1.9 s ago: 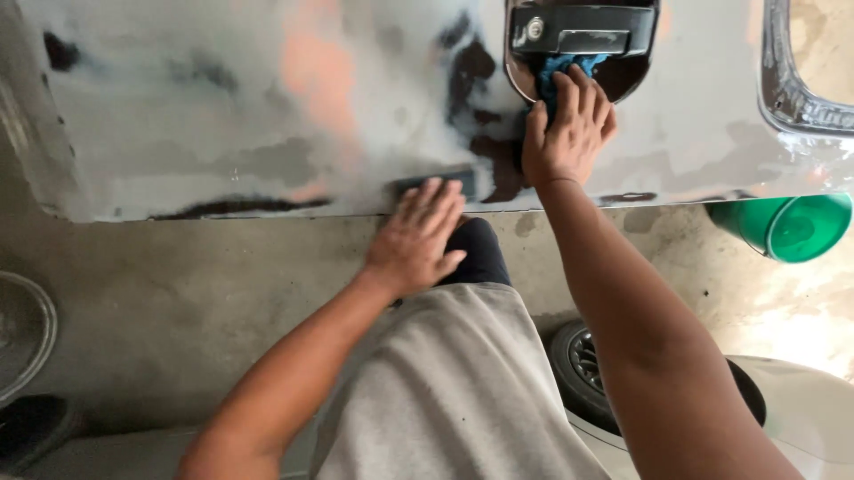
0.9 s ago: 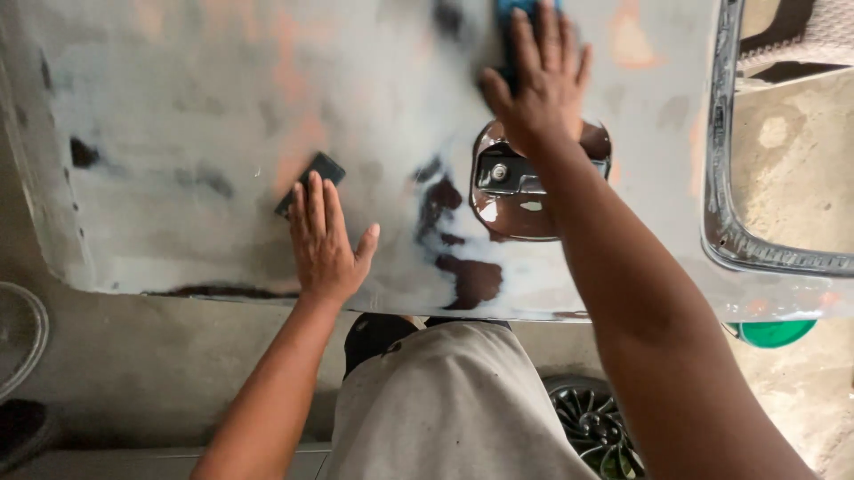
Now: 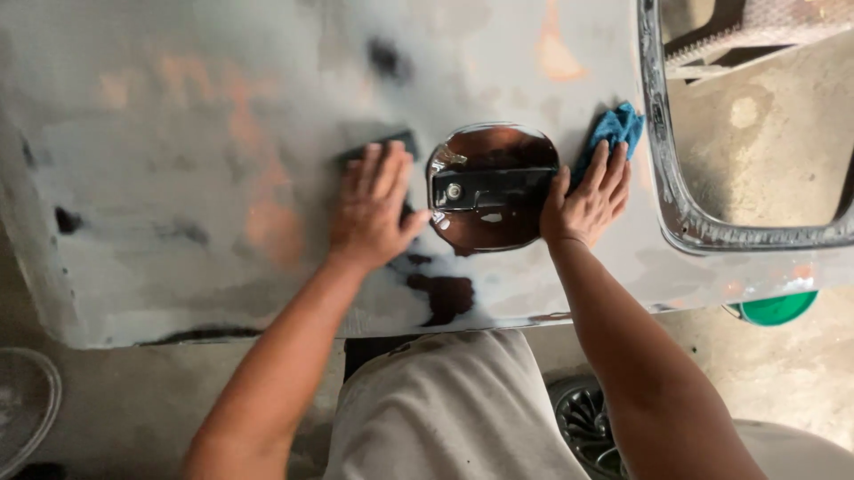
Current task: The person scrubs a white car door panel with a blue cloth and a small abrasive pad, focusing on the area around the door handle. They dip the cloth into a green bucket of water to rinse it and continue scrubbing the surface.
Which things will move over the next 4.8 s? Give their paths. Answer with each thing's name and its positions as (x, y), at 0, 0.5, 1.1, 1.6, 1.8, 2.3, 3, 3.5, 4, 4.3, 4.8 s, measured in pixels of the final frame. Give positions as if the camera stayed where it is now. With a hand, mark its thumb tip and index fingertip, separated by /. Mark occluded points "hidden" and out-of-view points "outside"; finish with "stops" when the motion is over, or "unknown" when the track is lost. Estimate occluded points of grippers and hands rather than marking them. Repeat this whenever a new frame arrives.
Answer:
blue cloth: (614, 132) (605, 122) (600, 126) (587, 118) (583, 118) (582, 107) (614, 106) (622, 103) (615, 116) (626, 112) (626, 111)
small dark abrasive pad: (378, 151) (334, 144) (330, 85) (395, 81) (367, 137) (414, 86) (566, 84) (545, 92) (513, 63) (584, 95) (583, 105)
left hand: (425, 211)/(400, 150) (395, 190)/(356, 136) (399, 126)/(345, 71) (453, 145)/(412, 83) (430, 184)/(392, 128) (472, 138)/(428, 84) (607, 151)/(588, 85) (595, 156)/(565, 92) (565, 120)/(524, 63) (631, 156)/(598, 90) (640, 164)/(599, 105)
right hand: (563, 172)/(606, 143) (561, 161)/(603, 131) (552, 168)/(591, 135) (541, 166)/(580, 131) (542, 161)/(581, 126) (545, 160)/(584, 119) (598, 183)/(618, 130) (603, 177)/(626, 123) (602, 184)/(621, 129) (601, 179)/(625, 125) (602, 175)/(623, 124)

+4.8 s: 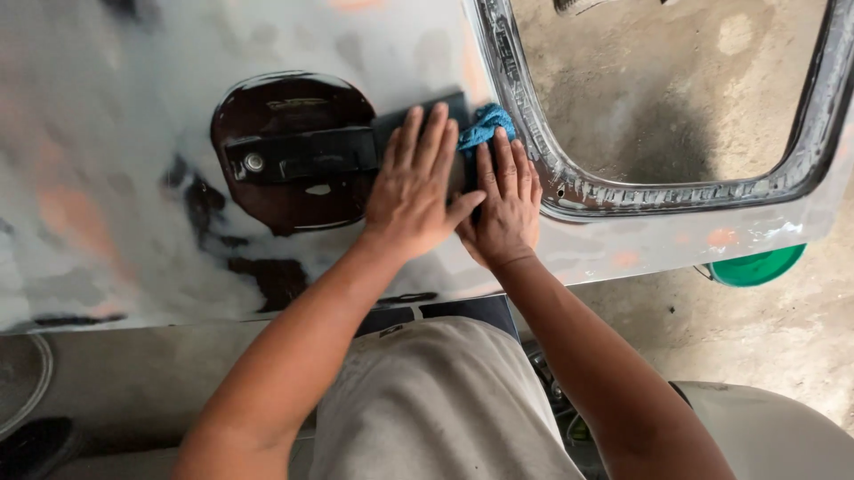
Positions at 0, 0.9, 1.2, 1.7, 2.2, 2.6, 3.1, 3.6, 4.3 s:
blue cloth: (487, 128) (488, 123) (480, 124) (480, 128) (477, 134) (260, 199) (376, 174) (510, 159) (531, 163)
small dark abrasive pad: (420, 119) (424, 108) (372, 12) (406, 54) (250, 252) (189, 238) (159, 236) (280, 232) (395, 231)
left hand: (483, 196)/(446, 119) (484, 187)/(455, 106) (457, 92)/(402, 12) (475, 141)/(433, 53) (297, 318)/(277, 253) (238, 291)/(208, 235) (230, 279)/(182, 228) (352, 286)/(316, 227) (444, 297)/(432, 236)
right hand: (455, 199)/(482, 143) (456, 197)/(486, 139) (459, 194)/(487, 138) (460, 194)/(482, 140) (454, 204)/(479, 143) (263, 271)/(262, 220) (335, 224)/(375, 187) (473, 219)/(511, 171) (484, 231)/(525, 176)

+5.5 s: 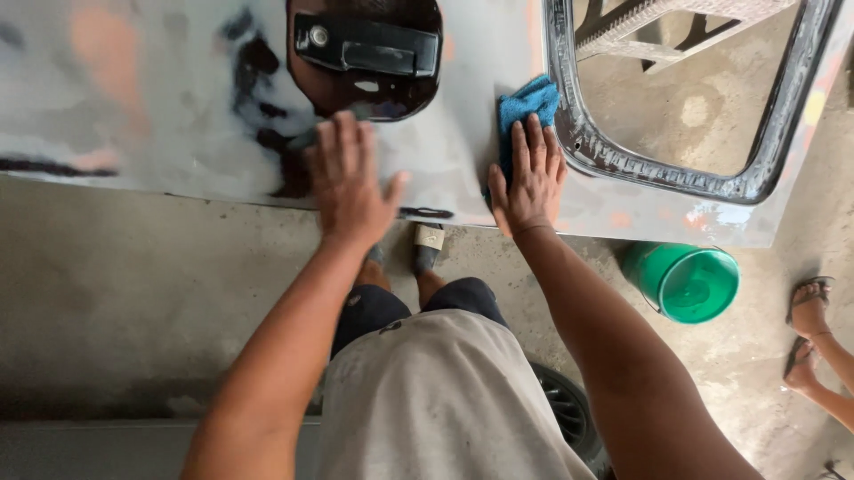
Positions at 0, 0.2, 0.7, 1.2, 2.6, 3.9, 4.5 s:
blue cloth: (527, 107) (526, 103) (529, 101) (531, 99) (151, 88) outside outside
small dark abrasive pad: (334, 133) (427, 193) (420, 175) (362, 149) (78, 122) outside outside
left hand: (403, 169)/(360, 119) (461, 256)/(452, 197) (455, 238)/(450, 182) (397, 212)/(383, 153) (152, 169)/(109, 116) (394, 74)/outside outside
right hand: (494, 167)/(519, 120) (494, 164)/(518, 116) (491, 163)/(521, 115) (489, 163)/(525, 114) (184, 171)/(166, 118) (438, 20)/outside (420, 28)/outside

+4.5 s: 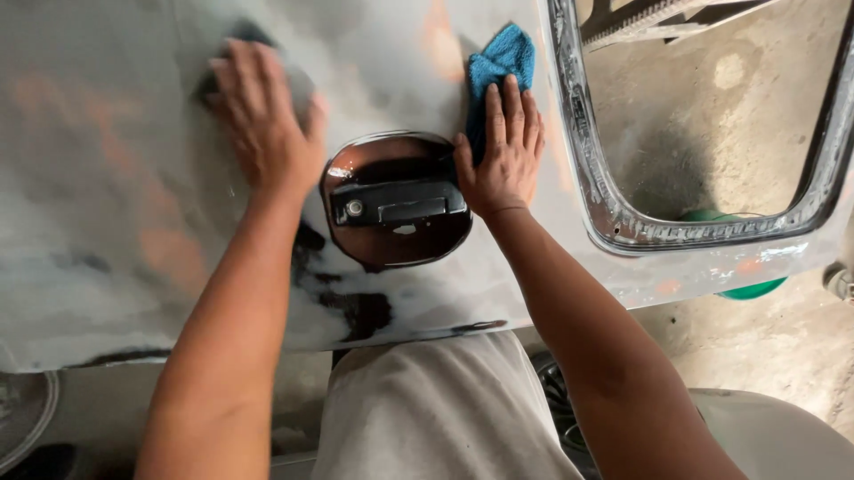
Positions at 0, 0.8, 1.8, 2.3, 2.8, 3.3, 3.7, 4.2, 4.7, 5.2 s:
blue cloth: (500, 67) (510, 60) (528, 65) outside (359, 180) (459, 167) (178, 177) (180, 156) (181, 168) (125, 225)
small dark abrasive pad: (233, 63) (426, 66) (305, 62) (268, 212) (275, 218) (209, 221) (69, 222) (4, 220) (12, 217) (22, 213)
left hand: (317, 94)/(261, 44) (459, 147)/(457, 80) (369, 125)/(345, 66) (313, 258)/(296, 214) (307, 264)/(305, 223) (257, 263)/(237, 221) (134, 254)/(96, 211) (82, 241)/(29, 204) (88, 239)/(36, 201) (98, 240)/(47, 200)
right hand: (460, 141)/(495, 85) (472, 136)/(503, 82) (475, 130)/(519, 78) (375, 10)/outside (366, 238)/(357, 195) (401, 201)/(457, 167) (192, 229)/(182, 189) (184, 162)/(178, 148) (232, 174)/(219, 121) (130, 273)/(112, 221)

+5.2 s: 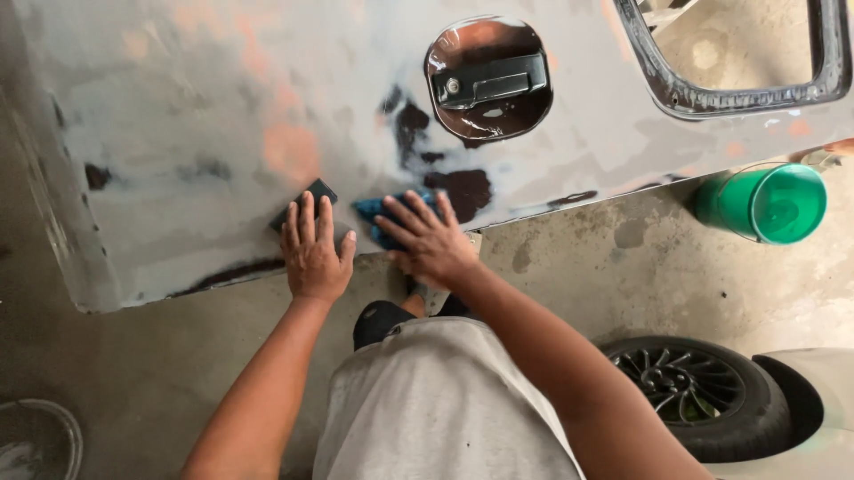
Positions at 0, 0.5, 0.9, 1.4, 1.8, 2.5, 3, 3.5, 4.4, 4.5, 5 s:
blue cloth: (387, 217) (504, 152) (480, 200) (641, 179) (642, 178) (638, 179) (647, 181) (588, 182) (573, 185) stops
small dark abrasive pad: (304, 205) (317, 199) (336, 205) (528, 235) (431, 205) (535, 252) (518, 246) (421, 218) (437, 113) (467, 131) (492, 139)
left hand: (351, 233)/(323, 197) (364, 231)/(337, 193) (384, 238)/(359, 199) (559, 289)/(556, 243) (483, 222)/(445, 193) (557, 302)/(559, 258) (537, 302)/(542, 257) (457, 259)/(443, 217) (487, 163)/(476, 121) (506, 179)/(493, 130) (530, 196)/(521, 145)
right hand: (388, 258)/(379, 213) (479, 188)/(510, 145) (487, 238)/(493, 197) (617, 210)/(642, 179) (617, 212)/(640, 179) (615, 211)/(636, 180) (619, 207)/(642, 178) (570, 205)/(585, 180) (553, 212)/(566, 186) stops

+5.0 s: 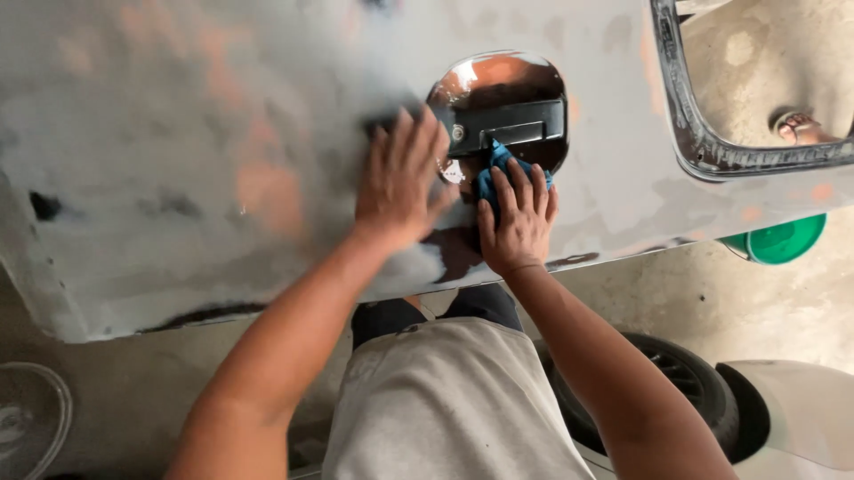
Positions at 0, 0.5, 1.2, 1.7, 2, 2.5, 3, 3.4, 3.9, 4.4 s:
blue cloth: (503, 169) (497, 172) (507, 173) (504, 177) (507, 190) (257, 299) (501, 197) (529, 226) (704, 247) (719, 302)
small dark abrasive pad: (403, 123) (411, 122) outside (404, 258) (247, 260) (132, 326) (306, 321) (449, 311) (624, 293) (678, 303)
left hand: (457, 188)/(440, 126) (437, 164)/(426, 101) (368, 15)/outside (425, 310)/(427, 262) (300, 292)/(269, 254) (200, 348)/(158, 316) (363, 351)/(333, 312) (496, 340)/(476, 304) (636, 337)/(640, 296) (670, 336)/(693, 311)
right hand: (482, 204)/(496, 168) (478, 207)/(490, 170) (485, 211)/(499, 173) (483, 216)/(495, 180) (479, 222)/(494, 191) (270, 340)/(250, 305) (484, 235)/(500, 196) (530, 264)/(524, 228) (698, 269)/(704, 246) (704, 325)/(712, 310)

